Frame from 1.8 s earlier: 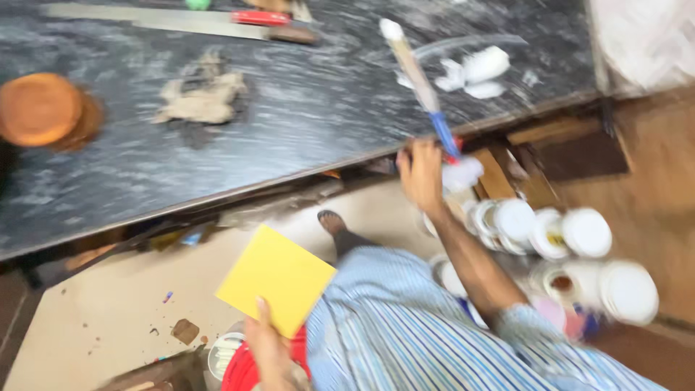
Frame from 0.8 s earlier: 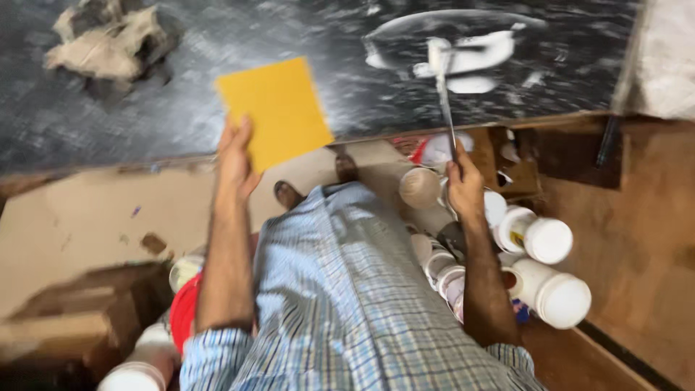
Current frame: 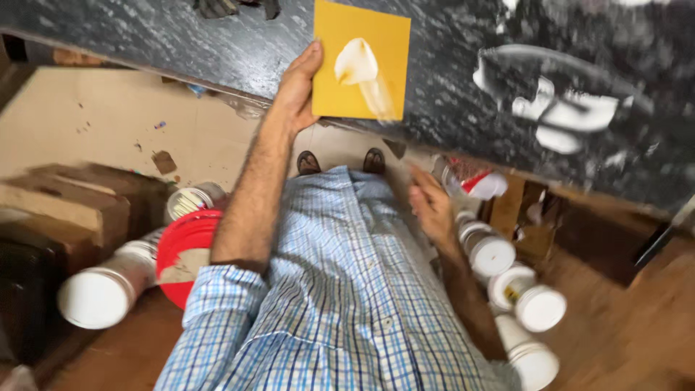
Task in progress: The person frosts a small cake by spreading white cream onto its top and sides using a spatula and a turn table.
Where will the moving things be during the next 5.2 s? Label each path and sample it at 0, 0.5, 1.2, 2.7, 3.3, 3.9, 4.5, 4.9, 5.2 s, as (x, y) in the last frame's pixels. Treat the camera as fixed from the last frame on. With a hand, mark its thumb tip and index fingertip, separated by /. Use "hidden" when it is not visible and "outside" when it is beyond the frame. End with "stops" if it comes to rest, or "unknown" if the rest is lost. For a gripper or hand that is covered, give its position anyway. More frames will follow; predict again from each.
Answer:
yellow square cake board: (361, 62) (145, 121) (124, 104) (181, 64) (87, 23) outside (203, 54) (207, 22) (207, 22)
blue-handled icing spatula: (393, 130) (497, 183) stops
round sponge cake: hidden hidden outside (203, 68) (101, 31) outside (222, 66) (223, 36) (229, 43)
crumpled grey-beige rag: (233, 7) (233, 7) (233, 7) (233, 7) (322, 33) (422, 92) (367, 91) (373, 102) (373, 102)
dark round turntable: hidden hidden hidden hidden hidden outside outside (266, 41) (266, 41)
left hand: (317, 46)/(338, 38) (117, 140)/(136, 120) (97, 126)/(110, 103) (139, 79)/(181, 67) (55, 56)/(87, 32) outside (135, 61)/(169, 55) (114, 56)/(112, 34) (259, 110)/(240, 9)
right hand: (413, 190)/(412, 168) (348, 121)/(370, 74) outside (157, 138)/(160, 46) (295, 48)/(314, 15) (409, 90)/(448, 81) (358, 99)/(386, 78) (263, 118)/(291, 58) (275, 114)/(298, 67)

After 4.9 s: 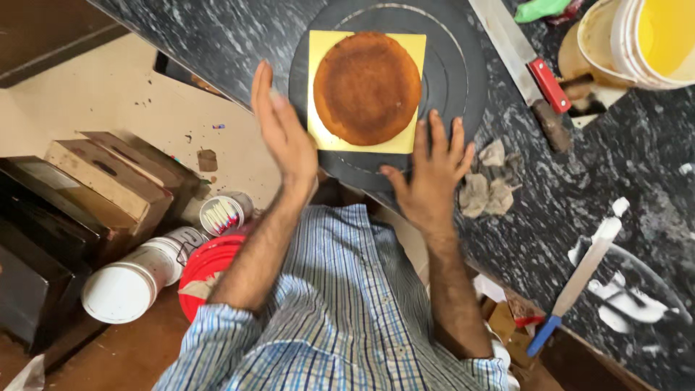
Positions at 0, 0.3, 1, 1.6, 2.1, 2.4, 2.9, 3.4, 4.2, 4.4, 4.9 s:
blue-handled icing spatula: (576, 285) (576, 285) (576, 285) (576, 285) (576, 285) (576, 285) (580, 272) outside (586, 207) (519, 254) (599, 273)
round sponge cake: (367, 89) (371, 97) (360, 98) (335, 77) (331, 56) stops
crumpled grey-beige rag: (489, 182) (489, 182) (489, 182) (489, 182) (489, 182) (489, 182) (489, 182) (483, 154) (442, 159) (419, 169) (412, 166)
dark round turntable: (389, 92) (390, 93) (377, 93) (382, 89) (341, 70) (344, 67) (355, 80) stops
left hand: (273, 94)/(267, 69) (393, 169)/(407, 76) (366, 142)/(375, 74) (335, 76)/(302, 39) (266, 118)/(267, 98) (272, 113)/(273, 92) (383, 214)/(389, 208) (511, 185)/(510, 142) (447, 162)/(465, 146) (443, 161)/(439, 155) (541, 164)/(563, 121)
right hand: (381, 170)/(426, 121) (389, 166)/(423, 127) (373, 161)/(416, 123) (451, 213)/(488, 183) (519, 227)/(554, 207) (493, 259)/(520, 232) (542, 299)/(590, 293) (621, 362)/(656, 369) (561, 237)/(581, 230) (512, 293)/(524, 275) (557, 309)/(571, 296)

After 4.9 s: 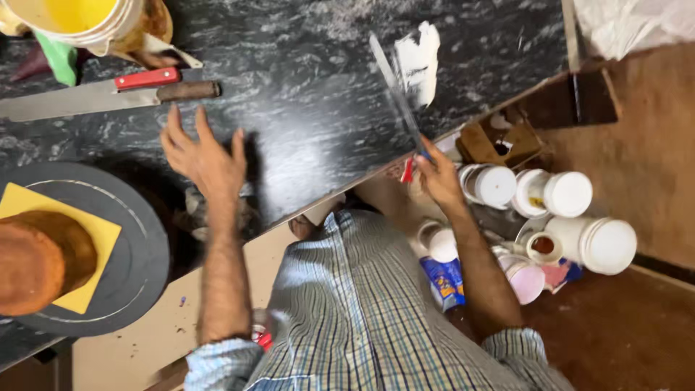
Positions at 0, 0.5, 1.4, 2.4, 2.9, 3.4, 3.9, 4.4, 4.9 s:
blue-handled icing spatula: (404, 109) outside (390, 133) (330, 54) (491, 108) (437, 93) (451, 114) (470, 69) (396, 120)
crumpled grey-beige rag: (217, 215) (217, 215) (217, 215) (217, 215) (217, 215) (217, 215) (227, 203) (222, 186) (215, 180)
white bucket of yellow glaze: (92, 22) (92, 22) hidden (184, 28) (179, 17) (172, 1) outside stops
left hand: (244, 132)/(202, 108) (218, 57)/(193, 57) (55, 41)/(27, 47) (219, 53)/(179, 38) unknown
right hand: (418, 160)/(418, 140) (433, 45)/(436, 17) (407, 181)/(399, 154) (359, 74)/(336, 44) (514, 138)/(519, 122) (449, 129)/(454, 102) (453, 136)/(442, 105) (461, 117)/(457, 97) (445, 105)/(438, 101)

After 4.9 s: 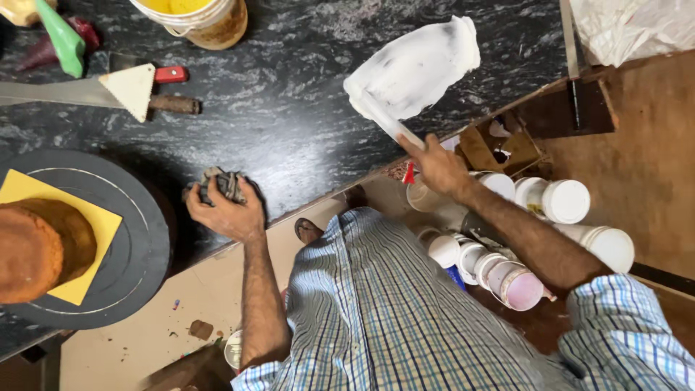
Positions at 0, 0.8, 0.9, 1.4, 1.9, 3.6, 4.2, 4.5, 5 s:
blue-handled icing spatula: (396, 130) (409, 126) (476, 78) (442, 76) outside (380, 124) (388, 133) (406, 162) (416, 112)
crumpled grey-beige rag: (220, 189) (233, 179) (233, 181) (233, 181) (232, 176) hidden hidden (57, 326) (158, 302)
dark round turntable: (67, 239) (67, 239) (67, 239) (67, 239) (67, 239) (83, 233) (99, 219) (90, 224) (90, 224)
left hand: (240, 175)/(213, 177) (256, 163)/(231, 164) (255, 163)/(230, 164) (254, 164)/(231, 164) (257, 161)/(235, 164) (126, 260)/(122, 262) (92, 255)/(84, 256) (94, 253)/(82, 255) (131, 291)/(101, 297)
right hand: (444, 116)/(437, 112) (453, 118)/(449, 101) (459, 112)/(455, 93) (462, 105)/(459, 76) outside (404, 138)/(395, 134) (400, 172)/(398, 143) (430, 173)/(422, 172) (435, 142)/(445, 118)

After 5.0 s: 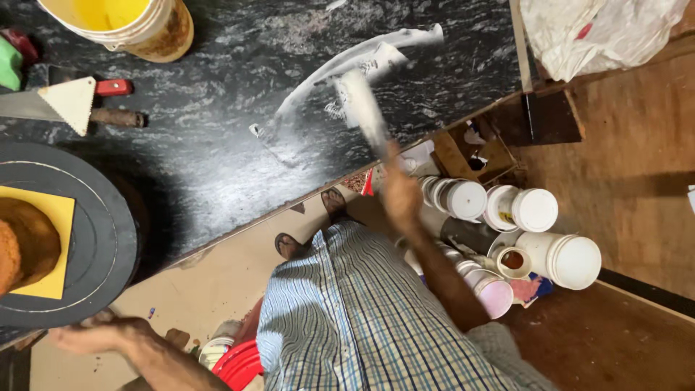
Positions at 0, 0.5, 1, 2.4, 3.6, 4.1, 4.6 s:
blue-handled icing spatula: (376, 130) (382, 100) (399, 82) (294, 163) (120, 187) (114, 211) (100, 249)
crumpled grey-beige rag: (96, 320) hidden hidden hidden outside stops
dark round turntable: (38, 235) (38, 226) (49, 216) (109, 211) (122, 181) (107, 196) (92, 213)
left hand: (63, 309)/(32, 315) (4, 313)/(26, 288) outside/(18, 289) (17, 283)/(40, 281) (46, 274)/(61, 263) (117, 268)/(127, 266) (116, 282)/(121, 274)
right hand: (394, 161)/(404, 137) (403, 138)/(393, 111) (401, 101)/(413, 78) (315, 202)/(307, 175) (175, 202)/(139, 192) (177, 228)/(137, 220) (165, 269)/(123, 259)

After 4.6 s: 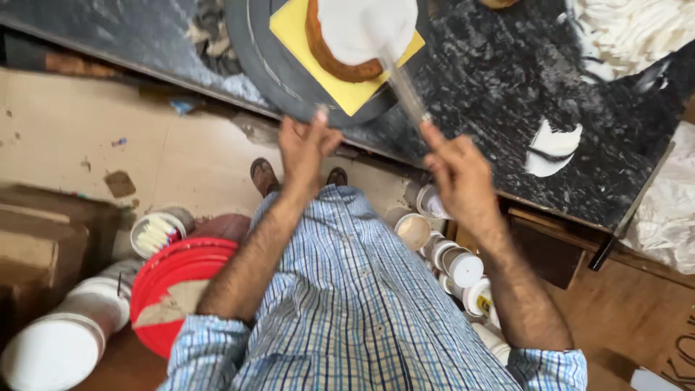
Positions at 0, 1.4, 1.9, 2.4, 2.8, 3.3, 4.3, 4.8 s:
blue-handled icing spatula: (404, 92) (369, 106) (400, 71) (436, 61) (396, 98) (357, 98) (687, 27) (585, 44)
dark round turntable: (328, 35) (339, 46) (327, 48) (328, 51) (331, 45) (343, 55) (452, 74) (471, 84)
left hand: (322, 115)/(314, 109) (268, 86)/(272, 78) (294, 100)/(276, 97) (233, 49)/(237, 49) (277, 83)/(269, 99) (297, 125)/(283, 111) (426, 147)/(406, 128) (427, 125)/(397, 106)
right hand: (423, 157)/(421, 121) (398, 159)/(389, 127) (423, 126)/(421, 91) (444, 120)/(443, 87) (415, 162)/(415, 128) (374, 169)/(373, 129) (604, 201)/(610, 153) (672, 98)/(610, 63)

